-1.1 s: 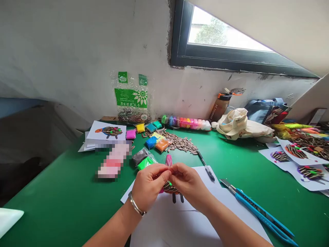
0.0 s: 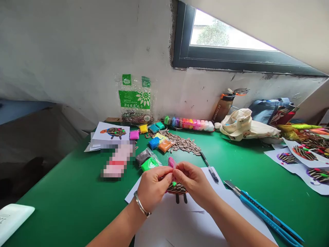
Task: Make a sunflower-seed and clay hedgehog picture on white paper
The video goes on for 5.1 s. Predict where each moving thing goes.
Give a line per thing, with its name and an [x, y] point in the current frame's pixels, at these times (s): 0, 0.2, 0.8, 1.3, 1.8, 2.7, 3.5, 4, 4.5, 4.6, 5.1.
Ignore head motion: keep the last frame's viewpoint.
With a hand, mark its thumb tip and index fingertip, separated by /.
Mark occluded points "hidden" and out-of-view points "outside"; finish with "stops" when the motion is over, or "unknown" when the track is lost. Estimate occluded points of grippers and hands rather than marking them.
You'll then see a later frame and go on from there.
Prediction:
clear bag of magenta clay: [172, 164] [172, 163] [173, 163] [173, 163] [172, 164] [170, 165] [171, 172] [169, 169] [170, 170] stops
left hand: [174, 173]/[180, 172] [175, 174]/[181, 173] [175, 175]/[181, 173] [174, 173]/[180, 172] [174, 176]/[179, 184] [169, 171]/[173, 175] [170, 175]/[173, 160] [166, 172]/[170, 158] [169, 173]/[173, 160] stops
right hand: [174, 170]/[175, 175] [175, 169]/[175, 175] [176, 170]/[175, 177] [176, 171]/[174, 177] [176, 174]/[175, 178] [182, 170]/[183, 175] [181, 167]/[184, 173] [174, 177]/[169, 169] [174, 175]/[171, 178] [175, 177]/[173, 179] [175, 176]/[175, 179]

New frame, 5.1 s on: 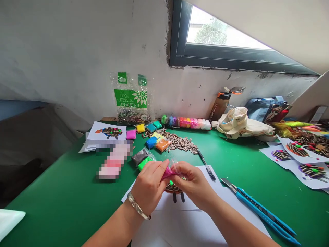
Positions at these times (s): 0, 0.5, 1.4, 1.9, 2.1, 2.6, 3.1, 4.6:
clear bag of magenta clay: [169, 171] [172, 172] [173, 171] [174, 171] [171, 169] [171, 171] [167, 169] [154, 162]
small ball of magenta clay: hidden hidden hidden hidden hidden hidden [180, 166] [188, 159]
left hand: [167, 173]/[171, 161] [168, 175]/[173, 162] [169, 174]/[173, 162] [168, 176]/[172, 163] [167, 175]/[171, 162] [165, 175]/[170, 163] [163, 173]/[168, 160] [155, 166]/[152, 152]
right hand: [172, 176]/[172, 179] [173, 178]/[176, 179] [170, 173]/[172, 173] [170, 174]/[175, 173] [173, 171]/[171, 170] [177, 163]/[180, 171] [182, 163]/[179, 160] [187, 158]/[182, 157]

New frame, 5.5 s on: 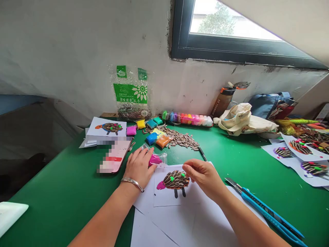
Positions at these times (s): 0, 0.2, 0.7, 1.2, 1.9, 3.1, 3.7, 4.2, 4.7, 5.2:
left hand: [153, 163]/[153, 149] [153, 162]/[152, 148] [152, 163]/[154, 150] [174, 180]/[179, 174] [182, 192]/[182, 172] [179, 186]/[178, 177] [179, 187]/[178, 176] [175, 186]/[177, 176] stops
right hand: [184, 166]/[184, 174] [186, 167]/[179, 165] [187, 168]/[179, 168] [184, 169]/[180, 171] [185, 169]/[181, 170] [181, 172]/[180, 177] [183, 171]/[181, 175] [181, 172]/[178, 177] [185, 176]/[176, 178] [184, 175]/[176, 178]

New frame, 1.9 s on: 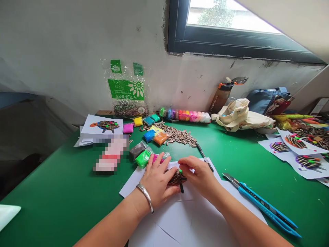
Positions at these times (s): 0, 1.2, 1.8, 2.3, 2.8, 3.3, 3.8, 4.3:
left hand: [179, 188]/[179, 168] [176, 183]/[175, 174] [176, 183]/[176, 173] [173, 183]/[174, 173] [175, 182]/[175, 172] [175, 181]/[175, 173] [173, 179]/[175, 172] [161, 166]/[164, 162]
right hand: [182, 165]/[178, 167] [178, 169]/[177, 174] [180, 167]/[178, 172] [179, 169]/[175, 173] [182, 173]/[173, 174] [181, 172]/[173, 175] [183, 171]/[174, 170] [191, 164]/[181, 162]

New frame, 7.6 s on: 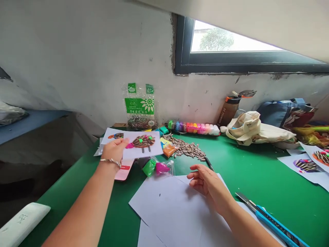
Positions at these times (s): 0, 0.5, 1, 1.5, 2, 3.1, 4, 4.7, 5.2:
seed hedgehog picture with magenta head: [143, 143] [131, 139] [121, 135] stops
blank white half sheet of paper: [170, 210] [170, 210] [170, 210] [170, 210] [170, 210] [173, 204] [178, 227] [165, 220] [165, 231]
right hand: [197, 164]/[192, 168] [195, 164]/[190, 171] [195, 164]/[190, 173] [194, 165]/[189, 174] [191, 201]/[182, 184] [188, 179]/[185, 183] [213, 208]/[205, 192] [195, 192]/[193, 198] [173, 183]/[171, 181]

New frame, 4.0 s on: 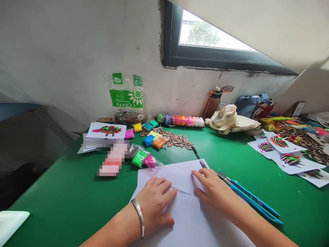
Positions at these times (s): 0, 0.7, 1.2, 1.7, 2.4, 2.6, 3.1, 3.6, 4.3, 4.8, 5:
clear bag of magenta clay: [151, 162] [151, 162] [151, 162] [148, 153] [153, 153] stops
blank white half sheet of paper: [170, 208] [158, 204] [158, 213] [158, 214] [167, 196] [168, 192] [165, 190] [163, 187] stops
left hand: [174, 225]/[179, 194] [150, 178]/[153, 182] [149, 200]/[154, 206] [152, 205]/[157, 211] [168, 180]/[171, 177] [175, 204]/[181, 185] [175, 204]/[182, 184] [168, 194]/[178, 178] [180, 220]/[189, 203] [179, 212]/[183, 189] [180, 209]/[182, 188]
right hand: [198, 188]/[192, 176] [183, 177]/[182, 183] [164, 172]/[162, 170] [150, 159]/[153, 155] [178, 170]/[177, 175] [178, 165]/[173, 167] [191, 221]/[175, 212] [182, 238]/[168, 209] [185, 159]/[175, 153] [184, 161]/[175, 155] [179, 167]/[172, 160]

